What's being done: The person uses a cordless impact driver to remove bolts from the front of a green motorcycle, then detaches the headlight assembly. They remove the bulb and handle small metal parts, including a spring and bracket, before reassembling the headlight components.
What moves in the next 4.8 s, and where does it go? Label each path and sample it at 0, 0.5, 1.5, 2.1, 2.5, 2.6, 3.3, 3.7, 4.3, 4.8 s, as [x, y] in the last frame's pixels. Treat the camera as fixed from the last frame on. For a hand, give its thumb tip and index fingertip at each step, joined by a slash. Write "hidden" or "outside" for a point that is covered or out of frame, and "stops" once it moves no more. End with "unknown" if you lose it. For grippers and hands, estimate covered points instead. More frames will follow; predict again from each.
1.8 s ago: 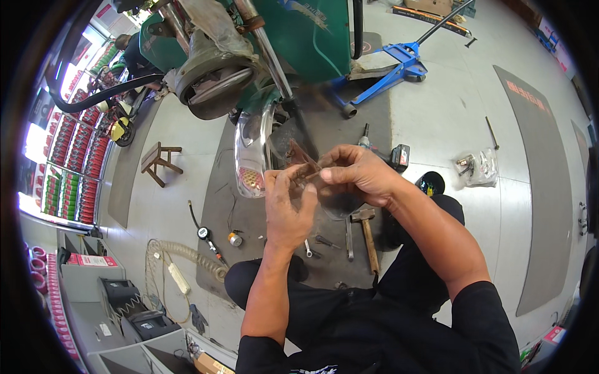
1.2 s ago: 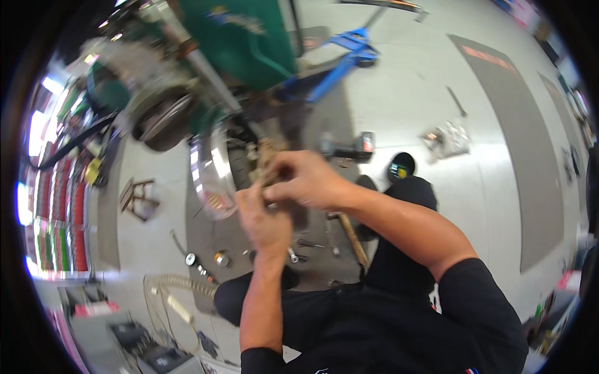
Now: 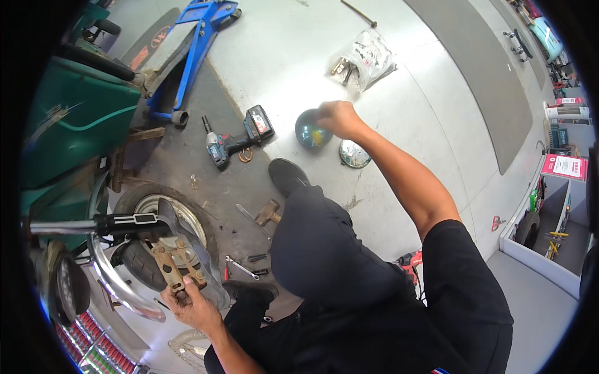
rusty metal bracket with dark rubber flap: [183, 259] [186, 241] [189, 244] [179, 237] [142, 269] [136, 289] [135, 304] [138, 302] [136, 302] [142, 287]
small dark bolt: hidden hidden hidden [274, 123] [144, 312] [150, 336] [153, 334] [150, 323] hidden hidden
left hand: [183, 278]/[179, 280] [190, 260]/[185, 263] [188, 261]/[185, 264] [187, 258]/[179, 260] [161, 288]/[153, 293] [157, 305]/[149, 309] [160, 316]/[153, 325] [164, 313]/[156, 321] [165, 309]/[155, 315] [166, 294]/[152, 297]
right hand: [319, 123]/[318, 116] [305, 141]/[304, 133] [308, 135]/[312, 132] [280, 125]/[282, 118] [151, 314]/[145, 298] [159, 340]/[151, 324] [156, 337]/[149, 322] [154, 326]/[148, 311] [148, 312]/[147, 301] [153, 293]/[148, 276]

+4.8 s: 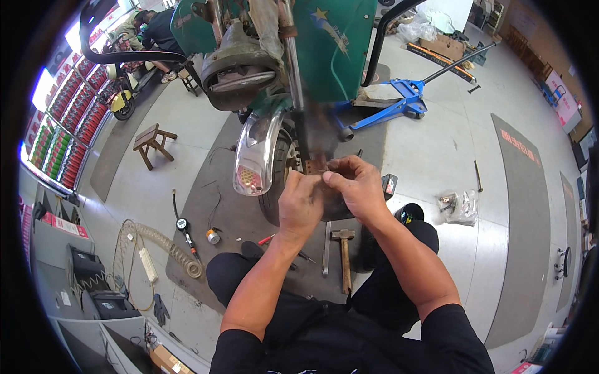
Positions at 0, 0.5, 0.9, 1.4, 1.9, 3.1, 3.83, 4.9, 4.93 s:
rusty metal bracket with dark rubber flap: [318, 164] [320, 178] [310, 186] [313, 185] [311, 186] [309, 189] stops
left hand: [317, 185]/[317, 174] [288, 192]/[292, 180] [300, 195]/[290, 168] [306, 203]/[298, 186] [300, 201]/[296, 189] [301, 205]/[298, 195] stops
right hand: [328, 173]/[329, 166] [327, 181]/[331, 177] [318, 191]/[319, 185] [321, 197]/[322, 190] [320, 198]/[321, 192] [319, 199]/[321, 195] stops

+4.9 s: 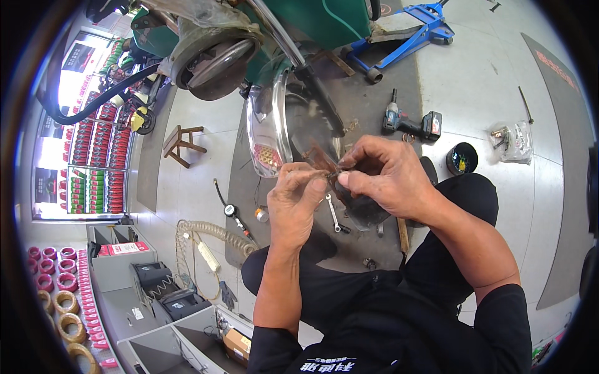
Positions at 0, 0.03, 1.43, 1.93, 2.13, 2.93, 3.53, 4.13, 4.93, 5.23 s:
rusty metal bracket with dark rubber flap: [324, 162] [324, 162] [324, 162] [327, 159] [326, 160] [324, 160] [323, 157] [330, 152] stops
small dark bolt: [334, 175] [334, 175] [334, 174] [335, 172] [336, 173] [341, 172] [341, 170] [348, 158] [341, 163] [337, 165]
small rusty nut: [329, 177] [330, 177] [329, 175] [332, 174] [333, 175] [335, 175] [332, 175] [336, 163] [332, 166] [332, 167]
left hand: [327, 183]/[322, 173] [327, 184]/[322, 173] [324, 180]/[320, 168] [329, 184]/[324, 171] [332, 186]/[325, 173] [330, 187]/[322, 174] [330, 188]/[321, 170] [336, 173]/[323, 162] stops
right hand: [344, 177]/[346, 170] [344, 177]/[346, 170] [343, 177]/[347, 169] [345, 174]/[347, 166] [347, 174]/[347, 166] [348, 173]/[354, 161] [348, 172]/[353, 159] [353, 158]/[351, 150] [348, 165]/[349, 147] [347, 169]/[347, 147]

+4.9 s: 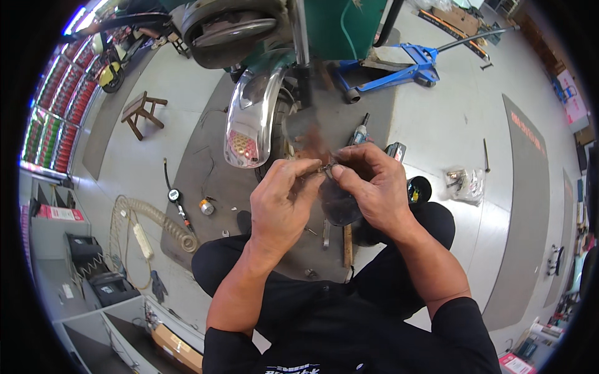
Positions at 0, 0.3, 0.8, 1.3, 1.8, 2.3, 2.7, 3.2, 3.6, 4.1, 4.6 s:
left hand: [320, 178]/[313, 162] [317, 177]/[311, 165] [317, 174]/[311, 169] [316, 179]/[306, 162] [314, 170]/[308, 177] [312, 177]/[304, 166] [311, 174]/[308, 173] [303, 171]/[307, 178] [309, 177]/[306, 174] [310, 180]/[305, 170] [306, 171]/[313, 183]
right hand: [335, 172]/[338, 155] [333, 176]/[336, 155] [336, 179]/[341, 172] [337, 177]/[343, 172] [339, 180]/[344, 174] [337, 179]/[345, 173] [338, 182]/[345, 172] [336, 187]/[342, 173] [336, 188]/[342, 172] [337, 184]/[344, 174] [334, 191]/[342, 175]

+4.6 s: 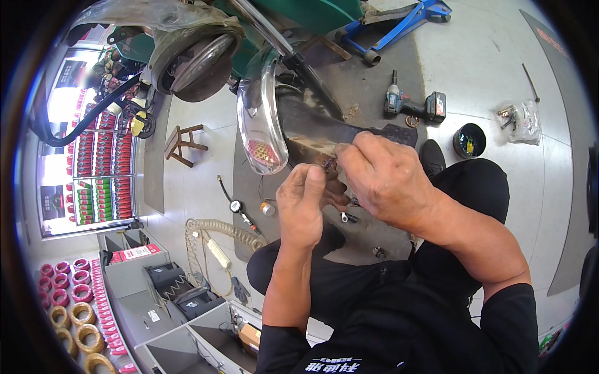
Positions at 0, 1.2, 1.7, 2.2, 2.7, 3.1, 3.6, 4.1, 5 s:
rusty metal bracket with dark rubber flap: [321, 139] [322, 135] [321, 138] [322, 136] [316, 141] [315, 142] [312, 142] [308, 150] [305, 146]
left hand: [314, 167]/[331, 173] [316, 174]/[319, 166] [319, 175]/[318, 168] [322, 175]/[316, 161] [328, 173]/[314, 159] [318, 168]/[330, 168] [329, 168]/[313, 156] [336, 172]/[335, 165] [333, 166]/[333, 159]
right hand: [349, 179]/[350, 161] [346, 172]/[348, 158] [344, 176]/[347, 158] [351, 173]/[351, 154] [351, 170]/[349, 159] [351, 160]/[344, 149] [347, 156]/[342, 146] [355, 160]/[347, 151] [345, 157]/[346, 150]

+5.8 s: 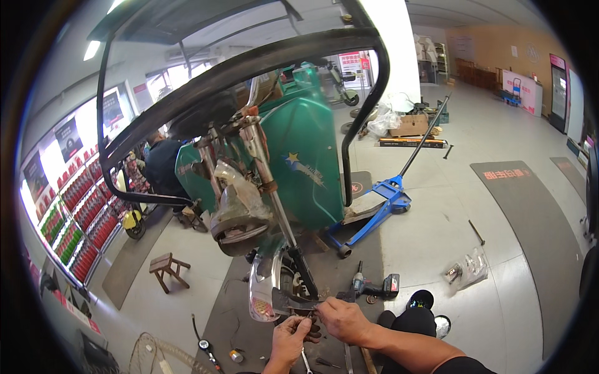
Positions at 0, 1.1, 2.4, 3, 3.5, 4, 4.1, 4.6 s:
rusty metal bracket with dark rubber flap: [299, 305] [311, 302] [311, 302] [310, 303] [307, 304] [311, 305] [310, 303] [302, 304]
left hand: [308, 321]/[311, 321] [301, 316]/[308, 317] [307, 316]/[305, 315] [318, 317]/[311, 310] [319, 316]/[312, 310] [318, 312]/[315, 311] stops
right hand: [322, 314]/[323, 313] [327, 314]/[328, 310] [326, 318]/[327, 311] [327, 310]/[327, 306] stops

